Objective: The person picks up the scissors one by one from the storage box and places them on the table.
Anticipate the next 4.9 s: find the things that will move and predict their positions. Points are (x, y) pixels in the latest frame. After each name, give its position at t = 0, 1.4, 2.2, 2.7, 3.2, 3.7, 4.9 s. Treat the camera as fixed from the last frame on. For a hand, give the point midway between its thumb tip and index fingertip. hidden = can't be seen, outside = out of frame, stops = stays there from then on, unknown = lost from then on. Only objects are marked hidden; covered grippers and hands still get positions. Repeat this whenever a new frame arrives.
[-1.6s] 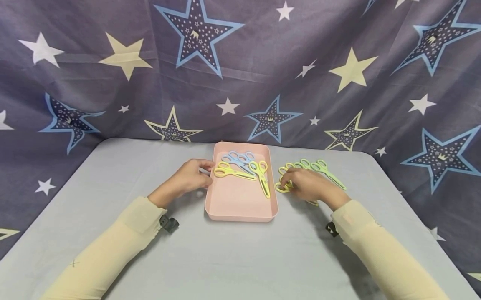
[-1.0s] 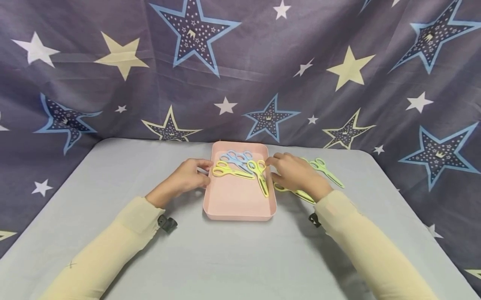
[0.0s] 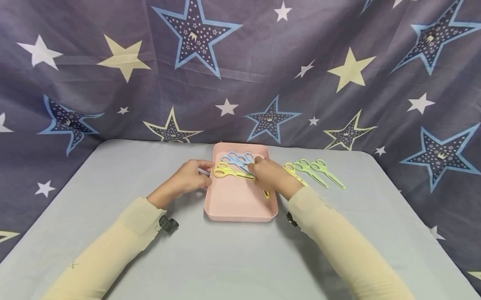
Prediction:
yellow safety scissors: (263, 187) (252, 182) (251, 180) (250, 182) (248, 183) (244, 181) (242, 184)
right hand: (246, 175) (238, 181) (243, 180) (241, 181) (237, 183) (236, 183) (234, 186)

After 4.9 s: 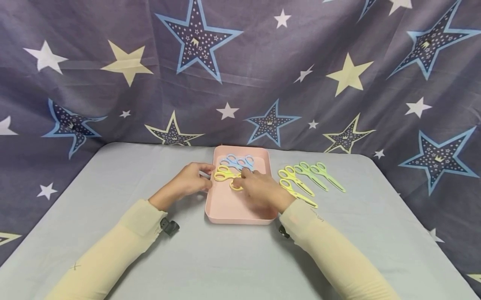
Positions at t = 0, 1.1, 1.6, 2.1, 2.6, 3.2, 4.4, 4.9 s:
yellow safety scissors: (242, 187) (255, 173) (278, 171) (306, 174) (321, 185) (329, 195) (337, 198) hidden
right hand: (234, 188) (250, 179) (272, 179) (300, 181) (314, 190) (322, 201) (327, 202) (305, 192)

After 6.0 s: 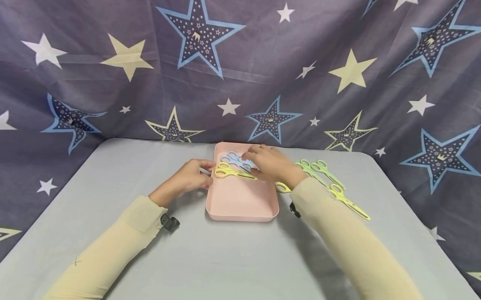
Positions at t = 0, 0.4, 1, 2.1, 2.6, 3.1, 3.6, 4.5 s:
yellow safety scissors: (233, 172) (233, 172) (231, 172) (226, 177) (229, 179) (232, 181) (235, 179) (258, 158)
right hand: (241, 165) (229, 168) (225, 173) (223, 179) (226, 181) (229, 184) (232, 181) (254, 164)

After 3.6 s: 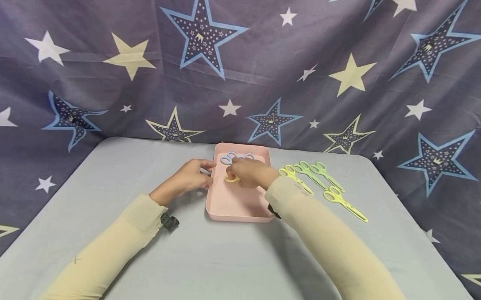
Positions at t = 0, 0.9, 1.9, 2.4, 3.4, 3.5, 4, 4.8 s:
yellow safety scissors: (235, 179) (259, 159) (323, 155) (336, 161) (340, 177) (340, 177) (341, 177) hidden
right hand: (232, 181) (255, 164) (314, 160) (328, 165) (331, 178) (331, 178) (331, 178) (310, 168)

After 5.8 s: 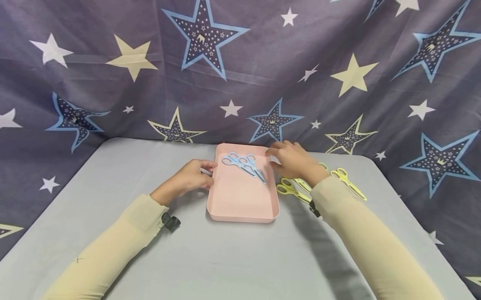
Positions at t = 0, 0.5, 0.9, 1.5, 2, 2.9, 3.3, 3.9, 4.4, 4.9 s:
blue safety scissors: (253, 167) (253, 167) (253, 168) (253, 167) (253, 169) (257, 179) (256, 180) (253, 176) (253, 168) (270, 162)
right hand: (262, 160) (242, 160) (240, 159) (241, 166) (243, 170) (248, 179) (248, 179) (241, 178) (245, 172) (264, 167)

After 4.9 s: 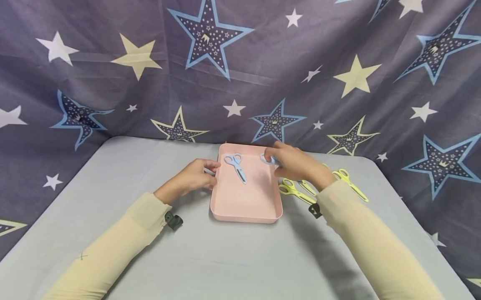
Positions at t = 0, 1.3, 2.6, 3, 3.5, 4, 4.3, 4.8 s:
blue safety scissors: (273, 162) (294, 209) (300, 212) stops
right hand: (266, 167) (291, 213) (278, 191) (259, 173) (239, 164) (230, 162) (226, 163) (228, 170)

